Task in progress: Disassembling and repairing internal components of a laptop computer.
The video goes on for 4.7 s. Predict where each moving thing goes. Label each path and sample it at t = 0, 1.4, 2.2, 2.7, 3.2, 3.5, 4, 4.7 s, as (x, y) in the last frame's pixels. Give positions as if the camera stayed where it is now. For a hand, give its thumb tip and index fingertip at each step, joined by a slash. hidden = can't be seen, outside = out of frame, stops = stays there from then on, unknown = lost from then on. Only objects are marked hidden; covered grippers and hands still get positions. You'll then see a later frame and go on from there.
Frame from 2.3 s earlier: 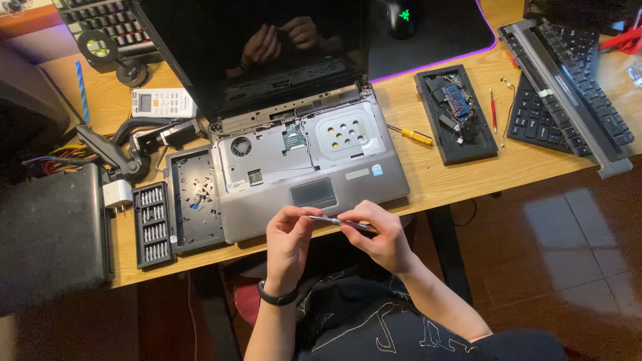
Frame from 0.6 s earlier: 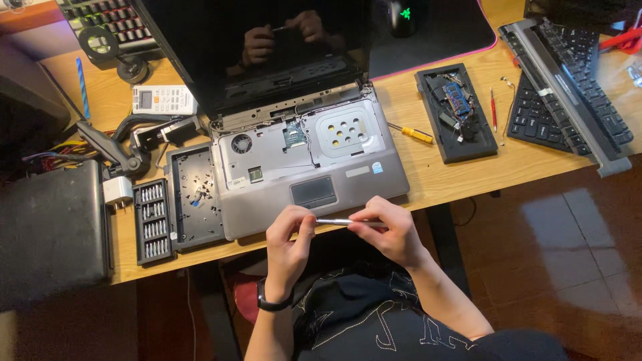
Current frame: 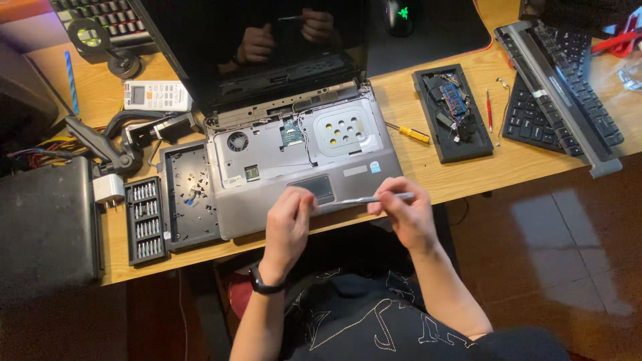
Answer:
silver precision screwdriver: (371, 199) (349, 109) (346, 101) (346, 89) (350, 77) (345, 81) (338, 82) (329, 79)
left hand: (311, 195)/(311, 206) (329, 136)/(316, 104) (323, 121)/(317, 95) (317, 111)/(318, 93) (312, 111)/(312, 100) (311, 110)/(312, 98) (306, 109)/(307, 99) (306, 110)/(307, 100)
right hand: (385, 194)/(381, 193) (341, 111)/(337, 97) (336, 101)/(334, 91) (337, 88)/(336, 87) (345, 69)/(346, 76) (337, 69)/(342, 80) (331, 74)/(334, 83) (320, 74)/(329, 75)

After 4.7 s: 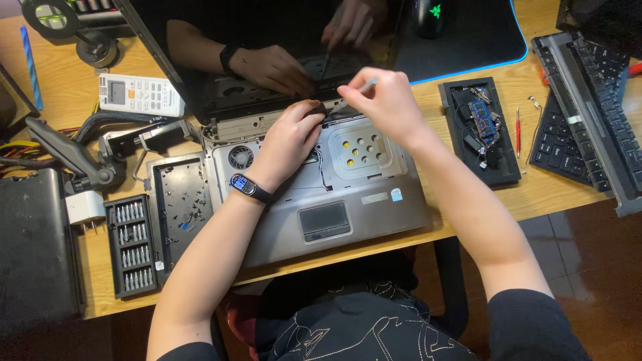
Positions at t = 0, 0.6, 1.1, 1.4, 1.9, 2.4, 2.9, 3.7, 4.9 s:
silver precision screwdriver: (351, 96) (326, 93) (331, 90) (330, 90) (326, 87) (335, 86) (331, 89) stops
left hand: (319, 129)/(320, 117) (317, 131)/(320, 117) (318, 131)/(320, 116) (317, 131)/(320, 117) (315, 129)/(320, 115) (307, 131)/(303, 103) stops
right hand: (341, 90)/(351, 90) (317, 84)/(325, 70) (311, 69)/(341, 70) (313, 74)/(333, 72) (307, 76)/(325, 62) (329, 79)/(329, 59) (317, 83)/(328, 58) (328, 83)/(320, 67) (329, 71)/(325, 63)

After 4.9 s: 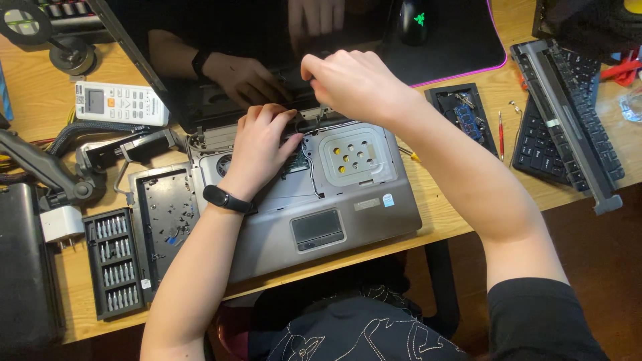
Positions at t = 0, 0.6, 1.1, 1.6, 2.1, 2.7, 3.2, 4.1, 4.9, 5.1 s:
silver precision screwdriver: (321, 98) (327, 100) (339, 104) (380, 106) (365, 118) (359, 126) (356, 130) stops
left hand: (299, 139)/(293, 113) (316, 128)/(314, 118) (318, 127)/(316, 121) (300, 117)/(292, 118) (200, 192)/(213, 215) (198, 258)/(227, 252) (234, 274)/(259, 271) (331, 256)/(336, 241) (352, 244)/(340, 233) (307, 237)/(303, 223)
right hand: (319, 82)/(315, 74) (328, 97)/(324, 83) (342, 104)/(338, 94) (395, 101)/(387, 101) (384, 106)/(374, 109) (373, 112)/(364, 117) (369, 116)/(361, 121) (365, 122)/(358, 124) stops

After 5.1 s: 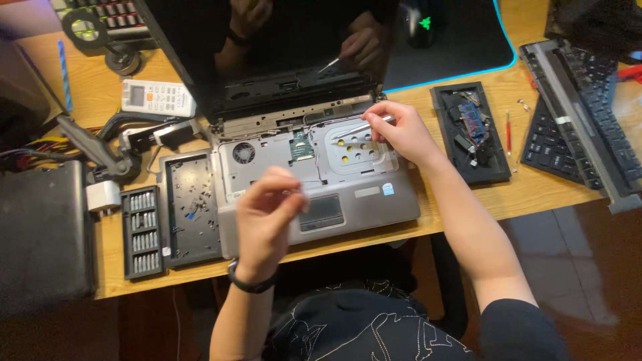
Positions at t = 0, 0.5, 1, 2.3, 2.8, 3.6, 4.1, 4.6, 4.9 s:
silver precision screwdriver: (363, 126) (360, 128) (361, 131) (394, 97) (412, 91) (409, 89) (405, 90) (387, 85) (381, 88)
left hand: (302, 202)/(300, 190) (177, 209)/(169, 204) (181, 198)/(177, 194) (350, 137)/(348, 120) (373, 121)/(377, 100) (378, 114)/(381, 105) (379, 110)/(375, 107) stops
right hand: (369, 118)/(364, 120) (365, 118)/(360, 120) (367, 122)/(362, 122) (403, 88)/(396, 90) (413, 83)/(411, 88) (407, 85)/(405, 88) (404, 86)/(405, 88) (388, 79)/(389, 77) (378, 78)/(383, 78)

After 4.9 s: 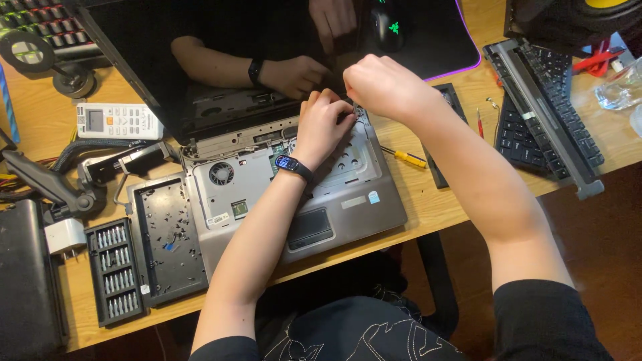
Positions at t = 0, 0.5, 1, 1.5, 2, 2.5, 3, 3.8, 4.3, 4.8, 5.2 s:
left hand: (353, 117)/(351, 113) (343, 121)/(342, 108) (325, 128)/(324, 114) (329, 126)/(321, 114) (329, 127)/(323, 113) (329, 127)/(324, 113) (329, 128)/(323, 113) (329, 128)/(324, 114) (330, 127)/(323, 113) (329, 126)/(322, 112) (347, 123)/(342, 107)
right hand: (351, 89)/(355, 89) (358, 84)/(356, 83) (358, 88)/(354, 84) (355, 87)/(349, 73) (350, 84)/(347, 73) (346, 81)/(352, 75) (341, 92)/(353, 81) (346, 97)/(349, 74) (355, 86)/(350, 72) (356, 77)/(350, 68) (347, 96)/(345, 77)

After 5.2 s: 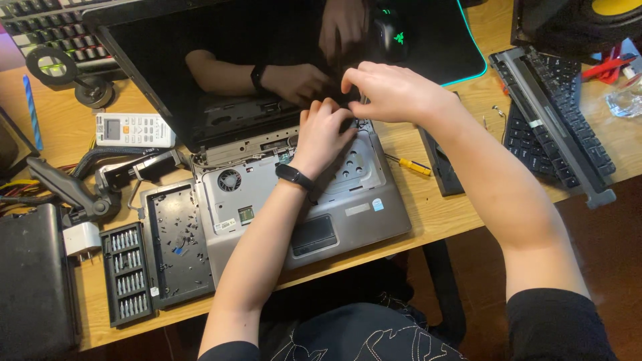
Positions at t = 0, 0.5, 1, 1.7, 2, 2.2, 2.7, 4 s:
silver precision screwdriver: (361, 101) (368, 108) (393, 101) (347, 163) (347, 165) stops
left hand: (355, 133)/(350, 118) (359, 128)/(356, 125) (355, 122)/(347, 123) (243, 212)/(241, 206) (177, 251)/(173, 247) (176, 252)/(170, 249) (170, 237)/(164, 237) (299, 261)/(309, 246)
right hand: (354, 107)/(352, 89) (375, 109)/(365, 104) (414, 102)/(401, 96) (355, 164)/(346, 158) (357, 168)/(347, 163) stops

